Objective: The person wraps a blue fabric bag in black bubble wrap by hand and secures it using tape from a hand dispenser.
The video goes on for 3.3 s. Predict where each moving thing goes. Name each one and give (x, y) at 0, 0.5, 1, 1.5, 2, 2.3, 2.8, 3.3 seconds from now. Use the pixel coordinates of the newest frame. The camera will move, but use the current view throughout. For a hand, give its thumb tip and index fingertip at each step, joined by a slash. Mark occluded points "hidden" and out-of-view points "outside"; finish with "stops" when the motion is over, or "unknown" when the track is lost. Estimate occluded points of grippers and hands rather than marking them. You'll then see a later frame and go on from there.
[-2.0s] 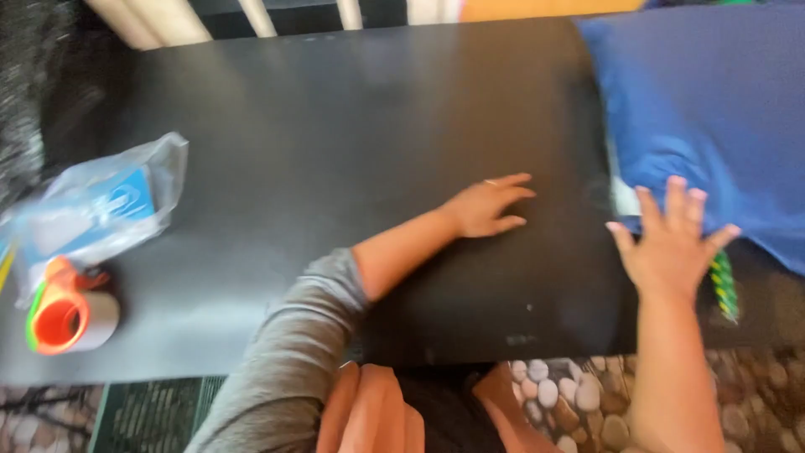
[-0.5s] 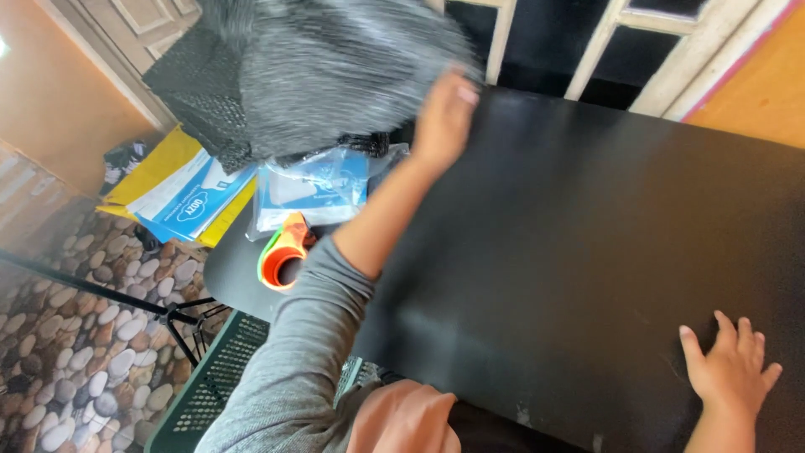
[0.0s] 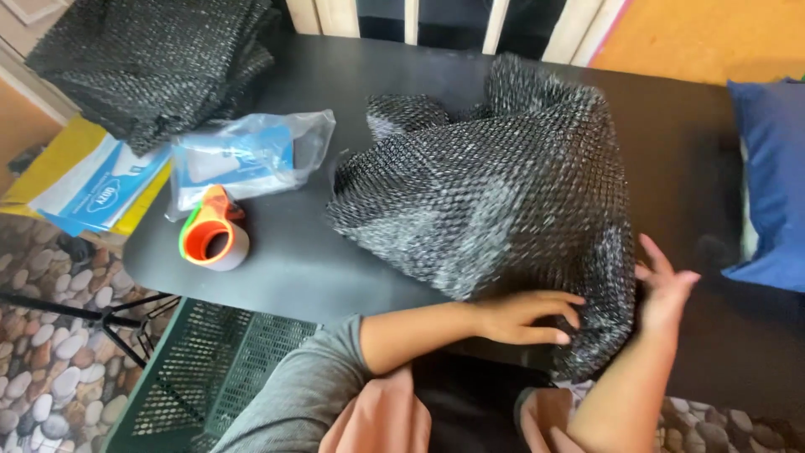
black bubble wrap sheet: (503, 201) (529, 210) (575, 248) (576, 281) (537, 123) (499, 149) (502, 154) (467, 157)
left hand: (561, 340)/(574, 328) (418, 251)/(408, 221) (380, 262)/(376, 261) (414, 264)/(405, 268) (147, 12)/(163, 5) (202, 123)/(220, 131) (327, 166)/(355, 148) (463, 218)/(459, 213)
right hand: (678, 271)/(644, 238) (640, 258)/(655, 238) (764, 336)/(770, 307) (719, 307)/(765, 279) outside/(803, 225) (634, 249)/(667, 204) (660, 222)/(640, 213) (585, 210)/(580, 192)

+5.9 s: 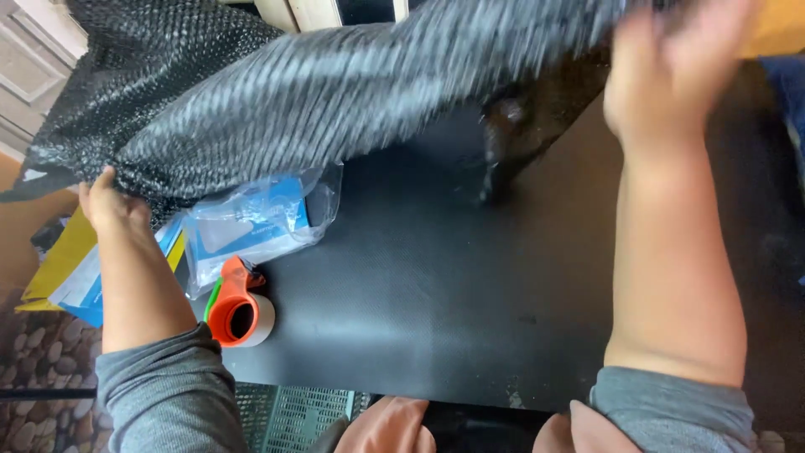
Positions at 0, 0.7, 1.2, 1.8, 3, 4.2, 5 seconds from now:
black bubble wrap sheet: (352, 94) (380, 147) (399, 200) (403, 205) (396, 188) (422, 220) (384, 223)
blue fabric bag: (791, 113) (791, 113) (791, 113) (791, 113) (791, 113) outside outside
left hand: (118, 171)/(83, 186) (116, 208)/(117, 202) (106, 250)/(68, 249) (379, 203)/(370, 164) (442, 321)/(459, 285) (479, 329)/(490, 267) (547, 233)/(549, 221)
right hand: (641, 41)/outside (615, 193)/(665, 155) (696, 305)/(721, 287) (686, 159)/(719, 136) (708, 279)/(752, 199) (770, 295)/(777, 232) (730, 288)/(674, 263)

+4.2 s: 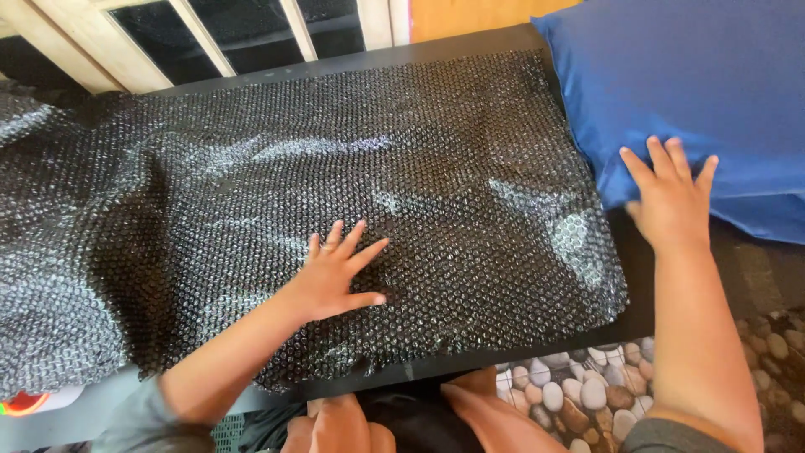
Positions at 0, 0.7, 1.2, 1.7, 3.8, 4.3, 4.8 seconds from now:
black bubble wrap sheet: (314, 208) (274, 219) (274, 219) (274, 219) (274, 219) (348, 333) (345, 314)
blue fabric bag: (692, 101) (591, 145) (543, 183) (409, 135) (415, 182) (427, 172) (377, 167)
left hand: (384, 299)/(387, 239) (431, 195)/(438, 183) (482, 232)/(445, 186) (274, 207)/(267, 179) (274, 211)/(263, 176) (98, 307)/(51, 312) (98, 309)/(91, 308)
right hand: (632, 208)/(625, 152) (565, 208)/(519, 196) unknown

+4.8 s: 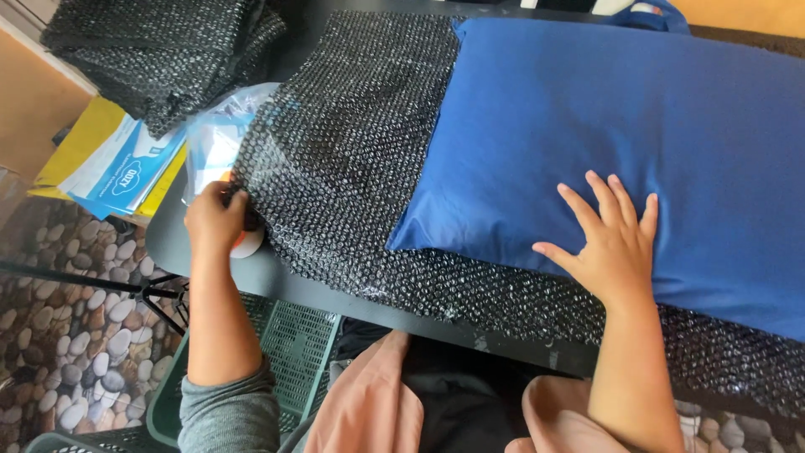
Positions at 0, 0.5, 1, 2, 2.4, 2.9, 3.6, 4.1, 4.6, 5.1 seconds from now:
black bubble wrap sheet: (440, 283) (500, 286) (510, 142) (514, 98) (532, 94) (514, 159) (564, 298) (563, 303) (562, 303) (563, 312)
blue fabric bag: (623, 164) (667, 168) (763, 164) outside outside (740, 148) (620, 146) (608, 149) (605, 147) (607, 155)
left hand: (241, 191)/(233, 187) (396, 102)/(391, 91) (583, 256)/(584, 226) outside outside (441, 150)/(424, 109) (358, 186)/(323, 136) (376, 206)/(362, 151) (369, 209)/(357, 154) (391, 205)/(366, 140)
right hand: (538, 247)/(562, 190) (533, 232)/(562, 174) (600, 192)/(567, 177) (548, 192)/(573, 166) (559, 186)/(574, 163) outside (756, 211)/(727, 221) (724, 267)/(744, 230) (701, 242)/(700, 245) outside

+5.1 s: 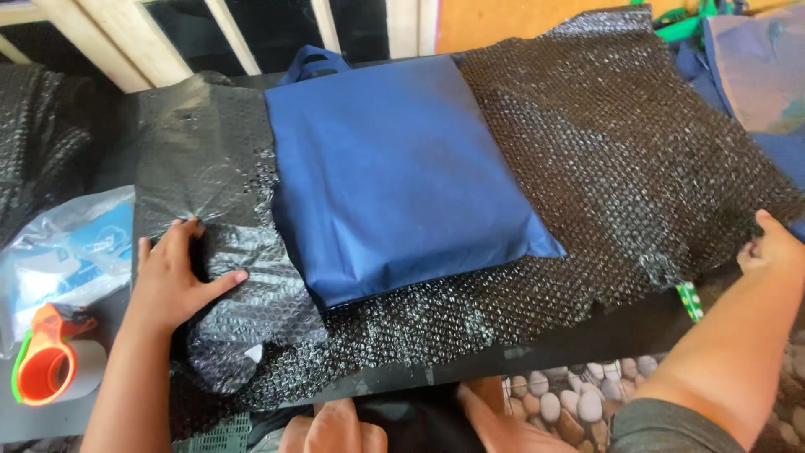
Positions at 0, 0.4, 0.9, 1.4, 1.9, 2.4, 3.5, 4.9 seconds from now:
black bubble wrap sheet: (440, 315) (425, 320) (367, 205) (363, 204) (348, 221) (350, 220) (339, 200) (354, 206)
blue fabric bag: (377, 182) (377, 182) (377, 182) (377, 182) (322, 72) (357, 44) stops
left hand: (240, 275)/(197, 220) (260, 272)/(225, 206) (263, 216)/(279, 210) (290, 222)/(283, 222) (267, 236)/(251, 244) (263, 243)/(246, 253) (262, 225)/(271, 197) (242, 180)/(266, 177)
right hand: (754, 205)/(773, 219) (593, 91)/(597, 87) (323, 321)/(291, 298) (389, 296)/(376, 258) (499, 258)/(530, 210) (540, 87)/(556, 58) (308, 124)/(308, 101) (286, 123)/(285, 122)

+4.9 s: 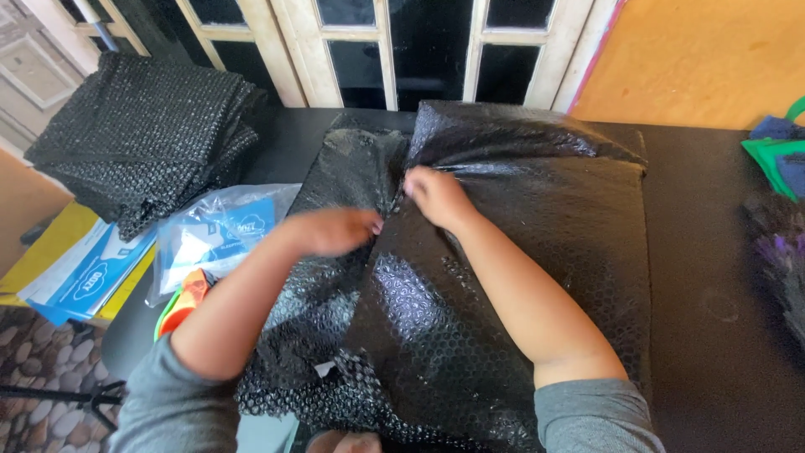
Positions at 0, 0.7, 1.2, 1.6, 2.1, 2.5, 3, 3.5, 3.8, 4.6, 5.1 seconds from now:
black bubble wrap sheet: (459, 277) (452, 245) (452, 272) (446, 268) (457, 261) (456, 275) (453, 282) (530, 263) (564, 263) (561, 264) (566, 295)
blue fabric bag: (482, 115) (482, 115) (482, 115) (482, 115) (482, 115) hidden hidden hidden (559, 109) hidden hidden
orange tape dispenser: (184, 306) (184, 306) (184, 306) (184, 306) (184, 306) (184, 306) (184, 306) (184, 306) (184, 306) (173, 331) (440, 428)
left hand: (368, 231)/(387, 231) (417, 116)/(410, 110) (388, 140)/(385, 121) (372, 256)/(373, 219) (380, 270)/(377, 236) (370, 270)/(368, 235) (269, 265)/(252, 238) (370, 270)/(349, 238) (394, 257)/(389, 231) (194, 348)/(149, 336) outside/(421, 383)
right hand: (413, 183)/(411, 181) (390, 195)/(396, 168) (386, 198)/(393, 173) (385, 200)/(403, 173) (399, 267)/(400, 243) (355, 338)/(370, 281) (354, 354)/(342, 315) (446, 355)/(450, 298) (480, 361)/(502, 305) (435, 410)/(434, 399) (500, 432)/(480, 398)

